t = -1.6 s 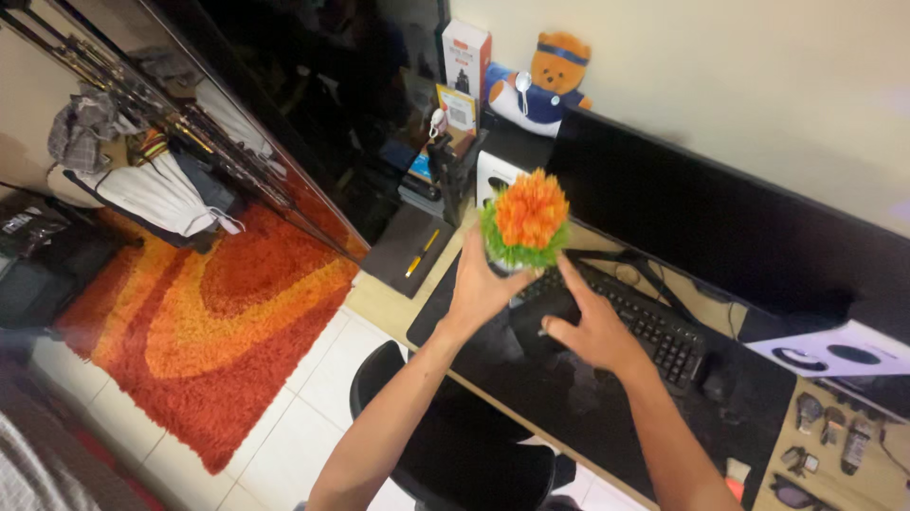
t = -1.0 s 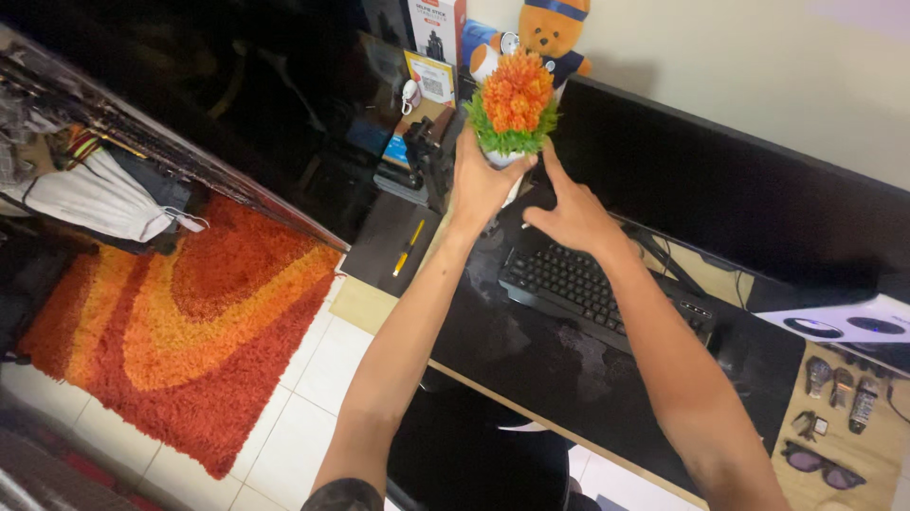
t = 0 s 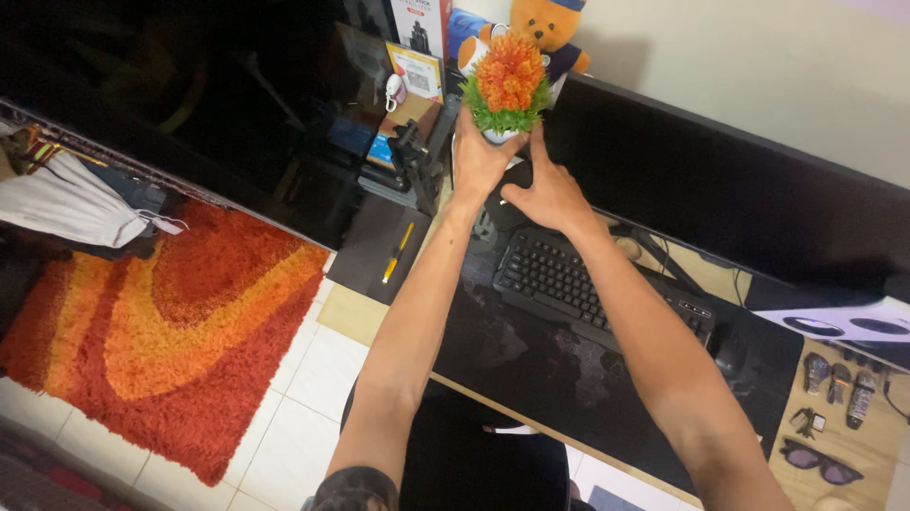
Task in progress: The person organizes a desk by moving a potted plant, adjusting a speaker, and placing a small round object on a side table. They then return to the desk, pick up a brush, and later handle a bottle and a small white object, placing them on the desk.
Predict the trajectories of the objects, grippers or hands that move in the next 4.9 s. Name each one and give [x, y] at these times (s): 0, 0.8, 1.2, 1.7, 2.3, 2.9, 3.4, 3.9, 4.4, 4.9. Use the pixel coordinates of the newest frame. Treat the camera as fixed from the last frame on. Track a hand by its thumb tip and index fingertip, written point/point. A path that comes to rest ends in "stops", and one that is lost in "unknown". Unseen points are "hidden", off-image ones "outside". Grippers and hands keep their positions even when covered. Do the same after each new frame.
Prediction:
small black zippered case: [512, 196] [513, 209] [522, 244] [570, 330] [681, 449] [857, 481] outside outside outside outside
left hand: [525, 135]/[477, 88] [528, 140]/[471, 88] [517, 158]/[460, 116] [539, 350]/[541, 323] [654, 461]/[644, 408] [799, 489]/[783, 438] [764, 460]/[753, 429] [742, 466]/[729, 437] [739, 464]/[723, 435] [738, 466]/[722, 436]
right hand: [509, 195]/[545, 120] [509, 205]/[546, 135] [515, 241]/[541, 192] [575, 335]/[576, 313] [689, 458]/[688, 418] [871, 508]/[863, 453] outside outside outside outside

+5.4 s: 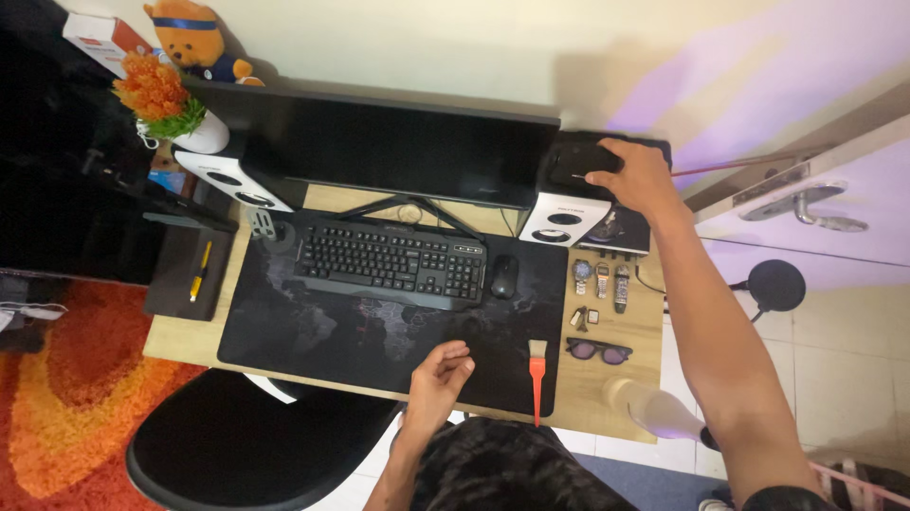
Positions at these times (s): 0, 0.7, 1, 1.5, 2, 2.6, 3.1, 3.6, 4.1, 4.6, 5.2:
left hand: [469, 362]/[464, 343] [473, 363]/[467, 344] [474, 364]/[469, 345] [471, 364]/[466, 345] [473, 364]/[468, 344] [476, 362]/[470, 342] [497, 363]/[497, 345] [509, 383]/[508, 354] [501, 380]/[497, 350] [472, 387]/[465, 358] [445, 395]/[435, 369]
right hand: [589, 181]/[604, 144] [584, 178]/[599, 141] [585, 176]/[598, 141] [585, 170]/[600, 134] [590, 167]/[604, 131] [630, 170]/[650, 126] [576, 351]/[567, 328] [554, 394]/[544, 362] [565, 340]/[575, 319] [598, 259]/[620, 230] [594, 253]/[606, 213]

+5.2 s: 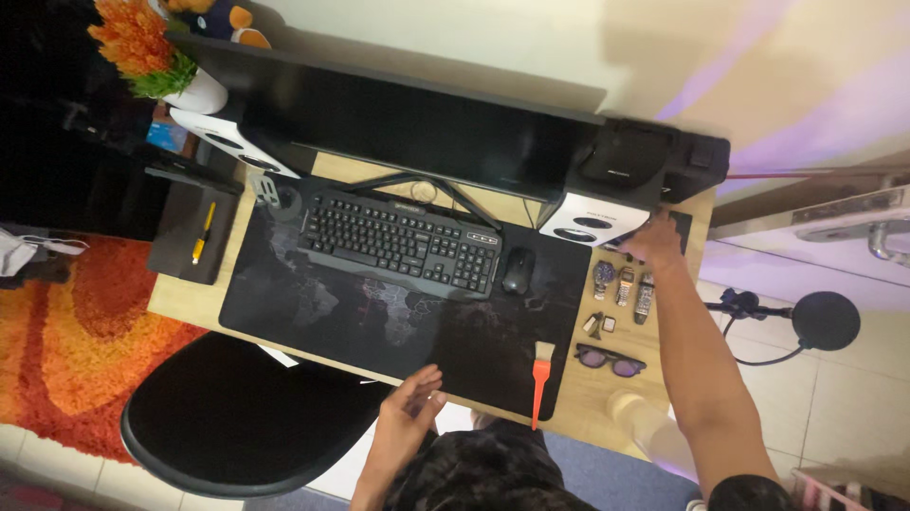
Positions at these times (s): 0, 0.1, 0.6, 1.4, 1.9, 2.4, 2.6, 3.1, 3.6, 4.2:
round black ashtray: [643, 227] [645, 226] [682, 247] [577, 503] outside outside outside outside outside outside
left hand: [443, 398]/[436, 368] [444, 397]/[436, 367] [474, 378]/[465, 340] [496, 372]/[502, 338] [403, 422]/[402, 381] outside outside outside outside outside
right hand: [620, 250]/[640, 207] [623, 249]/[638, 210] [668, 270]/[690, 205] [559, 410]/[552, 331] [434, 463]/[402, 383] outside/[294, 488] outside outside outside outside

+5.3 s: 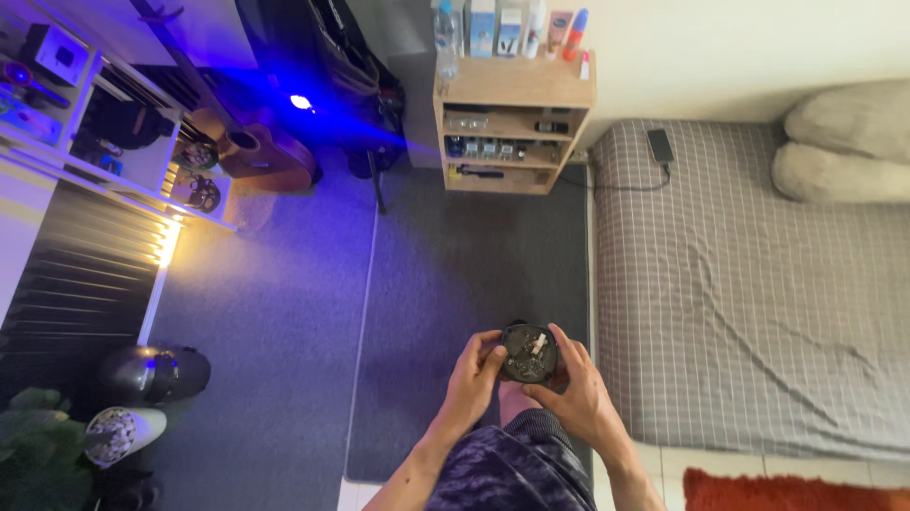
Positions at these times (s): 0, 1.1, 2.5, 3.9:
round black ashtray: [528, 352] [460, 140] [350, 157] [349, 116]
left hand: [500, 347]/[502, 334] [441, 176]/[442, 171] [338, 236]/[328, 216] [325, 301]/[318, 292]
right hand: [525, 390]/[554, 322] [460, 193]/[482, 151] [354, 221]/[346, 184] [333, 163]/[333, 153]

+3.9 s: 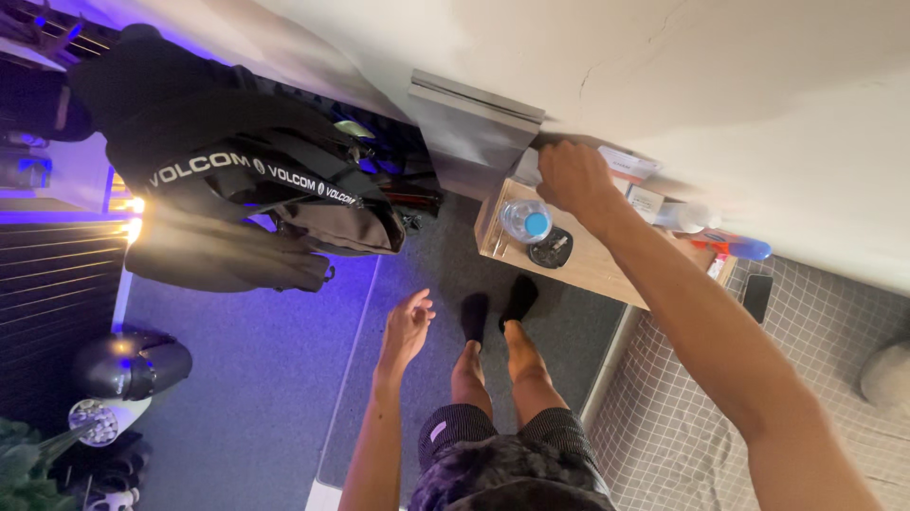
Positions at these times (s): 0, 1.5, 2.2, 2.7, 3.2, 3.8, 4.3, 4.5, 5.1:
left hand: [422, 306]/[427, 290] [408, 304]/[415, 289] [407, 300]/[410, 285] [408, 298]/[413, 283] [416, 294]/[422, 278] [440, 280]/[448, 263] [479, 284]/[492, 264] [522, 314]/[537, 297] [618, 414]/[646, 408]
right hand: [547, 184]/[557, 172] [550, 196]/[568, 167] [565, 192]/[565, 156] [578, 188]/[571, 155] [582, 192]/[579, 158] [627, 186]/[617, 145] [667, 247]/[692, 209] [657, 353]/[690, 327] [607, 449]/[640, 445]

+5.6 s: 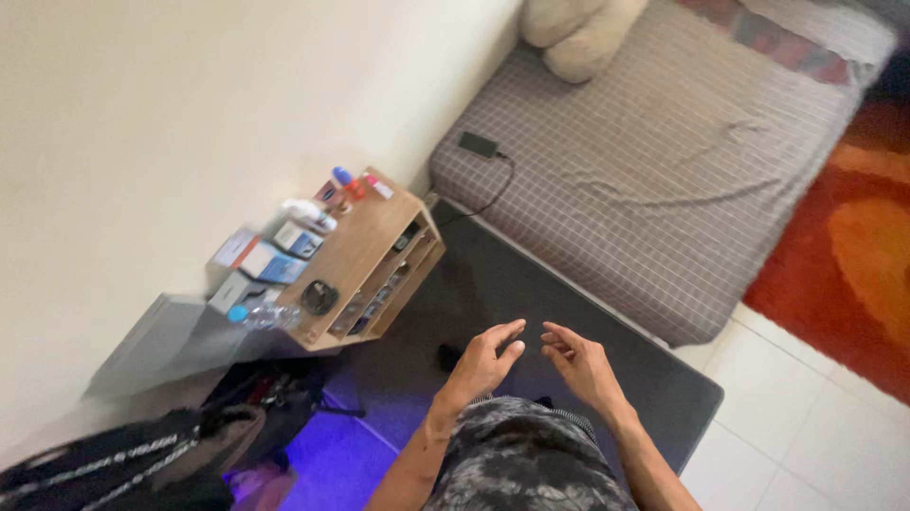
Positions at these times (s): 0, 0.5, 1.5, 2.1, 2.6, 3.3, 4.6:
left hand: [519, 345]/[522, 321] [676, 421]/[687, 400] outside outside outside outside unknown
right hand: [545, 350]/[545, 324] [700, 445]/[710, 423] outside outside outside outside unknown

